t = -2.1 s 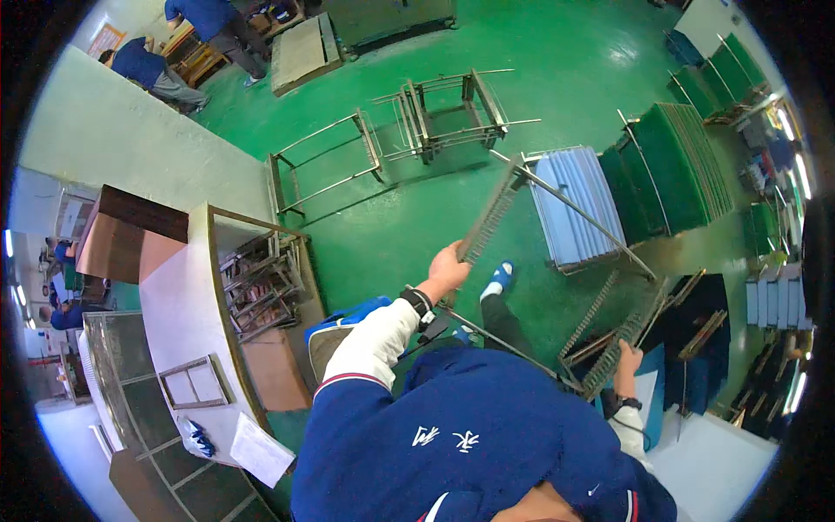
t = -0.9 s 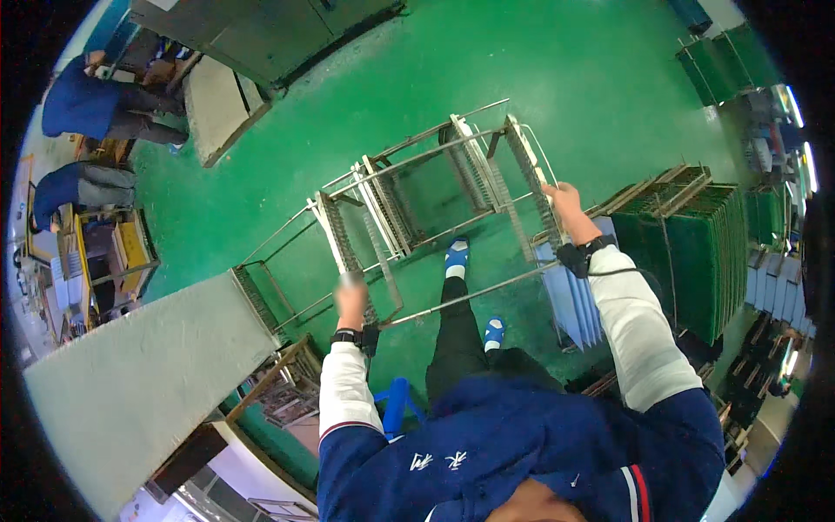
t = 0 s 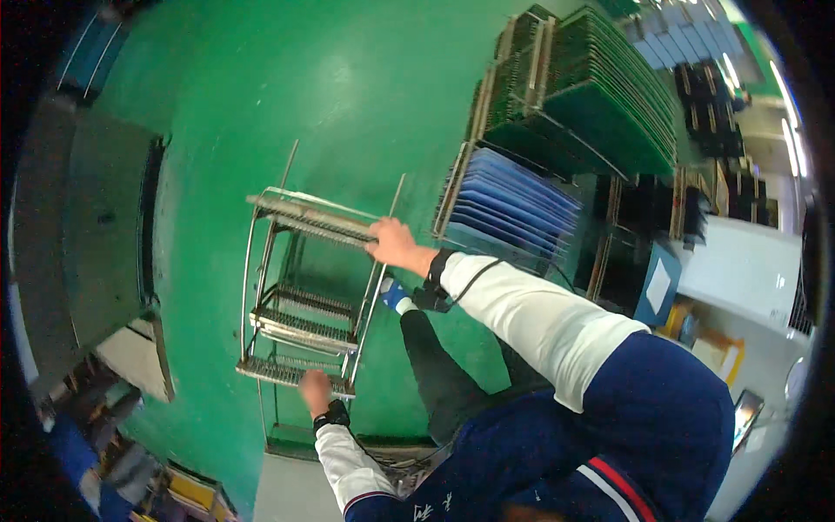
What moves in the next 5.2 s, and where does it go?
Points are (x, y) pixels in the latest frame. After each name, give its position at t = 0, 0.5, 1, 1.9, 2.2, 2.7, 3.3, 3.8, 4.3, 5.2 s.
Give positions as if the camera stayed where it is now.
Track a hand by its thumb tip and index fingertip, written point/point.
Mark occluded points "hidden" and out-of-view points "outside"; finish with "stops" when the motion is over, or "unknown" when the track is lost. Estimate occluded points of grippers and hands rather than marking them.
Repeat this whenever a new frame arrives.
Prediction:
empty slotted metal rack: (311, 294) (304, 275) stops
metal rack of light blue boards: (509, 209) (509, 209) (509, 209) (498, 219) (500, 226) (520, 266) (558, 354) (579, 387) (602, 396) (615, 384)
left hand: (314, 371)/(314, 367) (419, 289)/(417, 291) (469, 203)/(455, 213) (455, 173)/(441, 184) (463, 184)/(461, 193) (502, 210)/(497, 217) (630, 294)/(621, 294) (659, 348)/(651, 341) (671, 359)/(667, 354) (679, 363)/(676, 362)
right hand: (368, 245)/(373, 235) (524, 264)/(523, 266) (584, 247)/(581, 256) (568, 231)/(557, 234) (568, 234)/(554, 241) (585, 300)/(574, 307) (566, 426)/(558, 422) (575, 454)/(568, 449) (602, 457)/(596, 452) (620, 440)/(615, 436)

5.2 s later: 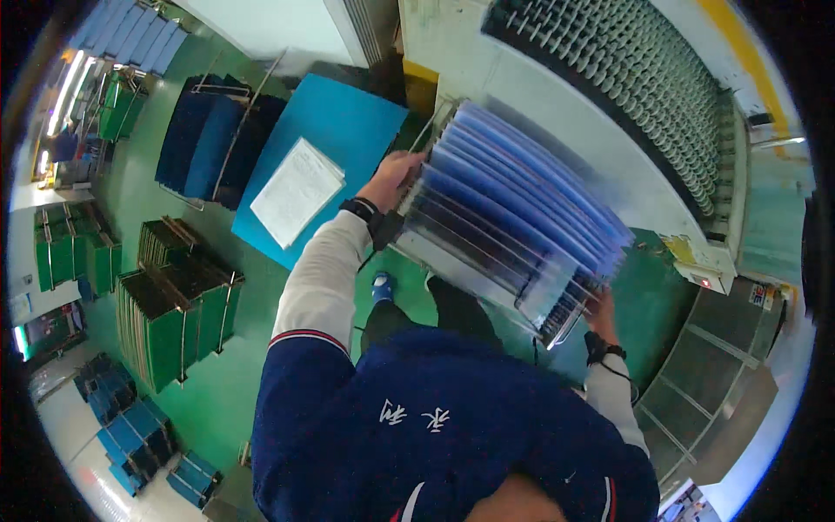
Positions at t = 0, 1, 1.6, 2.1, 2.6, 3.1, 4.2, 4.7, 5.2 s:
light blue board: hidden (434, 293) (471, 297) (678, 173) (676, 73) (714, 66) stops
light blue board: hidden hidden hidden (497, 259) (497, 259) (497, 259) (535, 282) (653, 154) (657, 107)
left hand: (424, 159)/(424, 163) (337, 348)/(341, 351) (346, 331)/(349, 328) (342, 311)/(345, 311) (337, 334)/(342, 334) (350, 336)/(352, 332) (343, 342)/(346, 343) (346, 324)/(349, 323) (346, 329)/(349, 327)
right hand: (603, 284)/(589, 286) (503, 274)/(510, 256) (583, 271)/(597, 256) (689, 227)/(687, 212) (667, 95)/(657, 90) (584, 141)/(572, 145) (587, 258)/(594, 257) (679, 210)/(678, 201) (639, 152)/(627, 153)

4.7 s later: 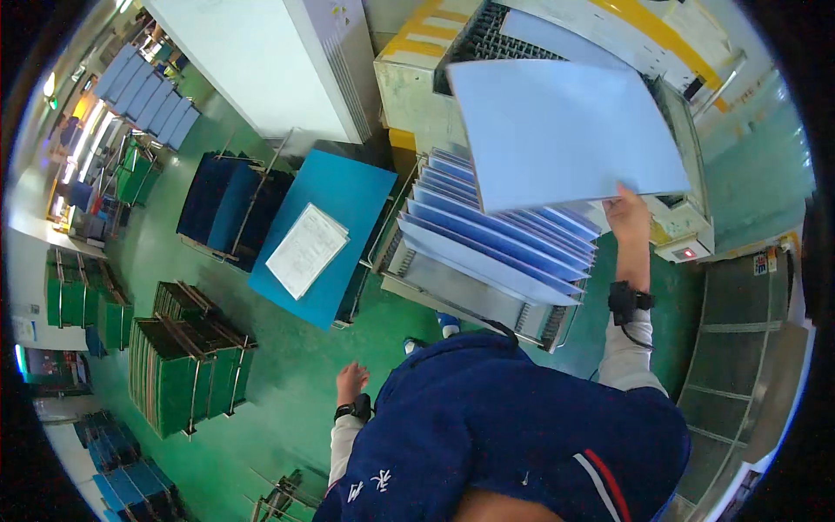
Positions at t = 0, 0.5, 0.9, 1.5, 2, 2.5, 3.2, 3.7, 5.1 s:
light blue board: (564, 133) (565, 105) (560, 91) stops
light blue board: (485, 268) (485, 268) (485, 268) (461, 258) (465, 264) (460, 262) (555, 167) (572, 153) (572, 120)
left hand: (355, 364)/(358, 365) (355, 368)/(359, 368) (367, 373)/(363, 366) (355, 370)/(358, 371) (353, 392)/(358, 390) (353, 396)/(357, 393) (354, 367)/(357, 368) (353, 357)/(356, 357) (362, 367)/(359, 362)
right hand: (622, 184)/(621, 179) (584, 159)/(575, 163) (576, 154)/(562, 158) (478, 257)/(478, 243) (483, 266)/(489, 260) (485, 262)/(493, 255) (619, 200)/(609, 193) (596, 201)/(592, 200) (583, 170)/(575, 171)

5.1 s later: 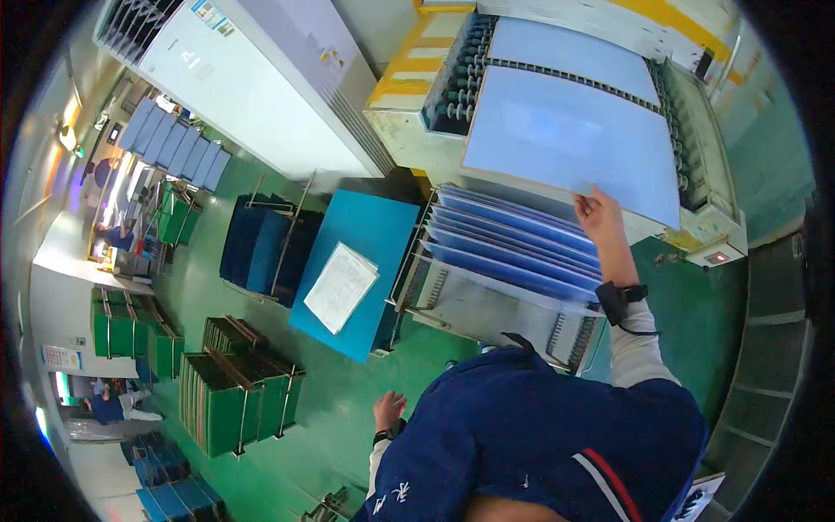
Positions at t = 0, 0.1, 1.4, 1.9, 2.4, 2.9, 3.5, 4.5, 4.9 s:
light blue board: (574, 137) (572, 135) (553, 108) stops
light blue board: (509, 287) (509, 287) (485, 284) (489, 276) (493, 280) (498, 276) (503, 284) (587, 161) (578, 150)
left hand: (397, 394)/(395, 390) (395, 395)/(395, 391) (401, 413)/(405, 411) (411, 423)/(408, 420) (400, 418)/(405, 416) (398, 414)/(401, 413) (394, 386)/(397, 386) (399, 375)/(401, 376) (400, 379)/(402, 380)
right hand: (596, 187)/(588, 189) (595, 182)/(588, 185) (514, 281)/(521, 278) (522, 273)/(528, 262) (525, 271)/(531, 255) (526, 267)/(533, 252) (515, 284)/(517, 278) (609, 212)/(606, 211) (598, 198)/(591, 200)

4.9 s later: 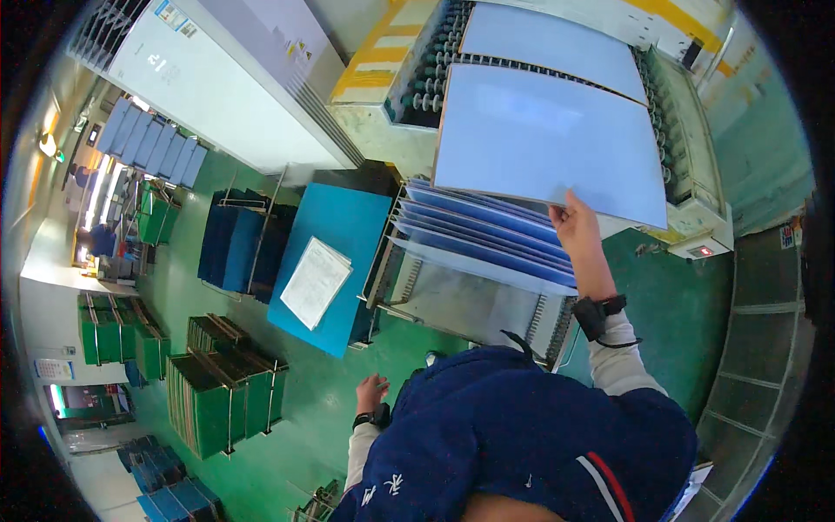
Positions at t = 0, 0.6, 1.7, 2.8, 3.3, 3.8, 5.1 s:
light blue board: (551, 140) (549, 129) (570, 69) stops
stack of white paper forms: (316, 282) (316, 282) (314, 277) (307, 257) (316, 233) (500, 395) (622, 508)
left hand: (376, 374)/(379, 375) (370, 379)/(373, 380) (314, 287)/(298, 274) (309, 269)/(310, 264) (301, 264)/(305, 248) (428, 319)/(438, 302) (591, 419)/(600, 403)
right hand: (573, 189)/(565, 191) (571, 175)/(565, 178) (464, 259)/(476, 249) (459, 257)/(465, 253) (389, 273)/(399, 251) (509, 368)/(506, 362) (588, 496)/(593, 463)

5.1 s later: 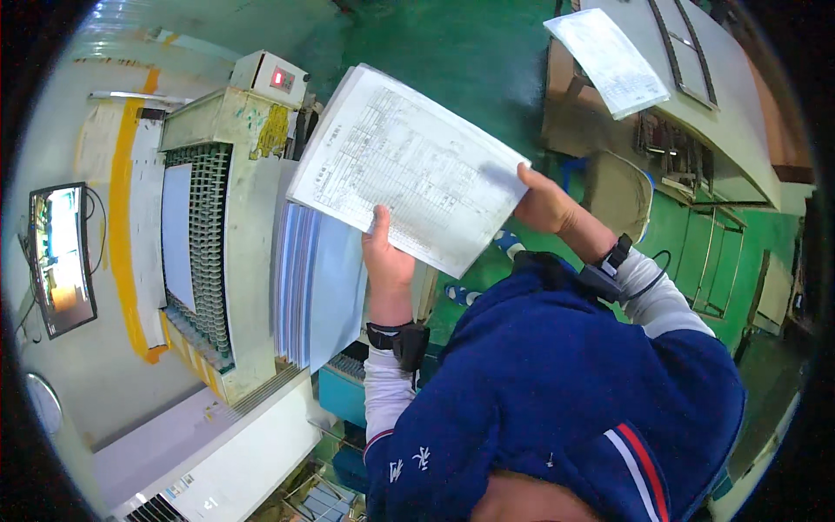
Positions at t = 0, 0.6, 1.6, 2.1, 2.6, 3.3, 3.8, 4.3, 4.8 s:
stack of white paper forms: (408, 167) (626, 126) (607, 60) (609, 47) (609, 49) (579, 53) hidden hidden hidden
left hand: (383, 208)/(385, 189) (445, 218)/(445, 212) (440, 255)/(441, 256) (446, 259)/(447, 259) (448, 265)/(450, 266) (439, 337)/(445, 336) (478, 376)/(480, 372) (458, 374)/(460, 370) (465, 376)/(469, 373)
right hand: (525, 160)/(486, 161) (506, 186)/(497, 167) (639, 90)/(644, 105) (631, 84)/(625, 83) (630, 101)/(627, 97) (371, 232)/(366, 224) (343, 281)/(319, 282) (342, 262)/(334, 257) (328, 248)/(315, 242)

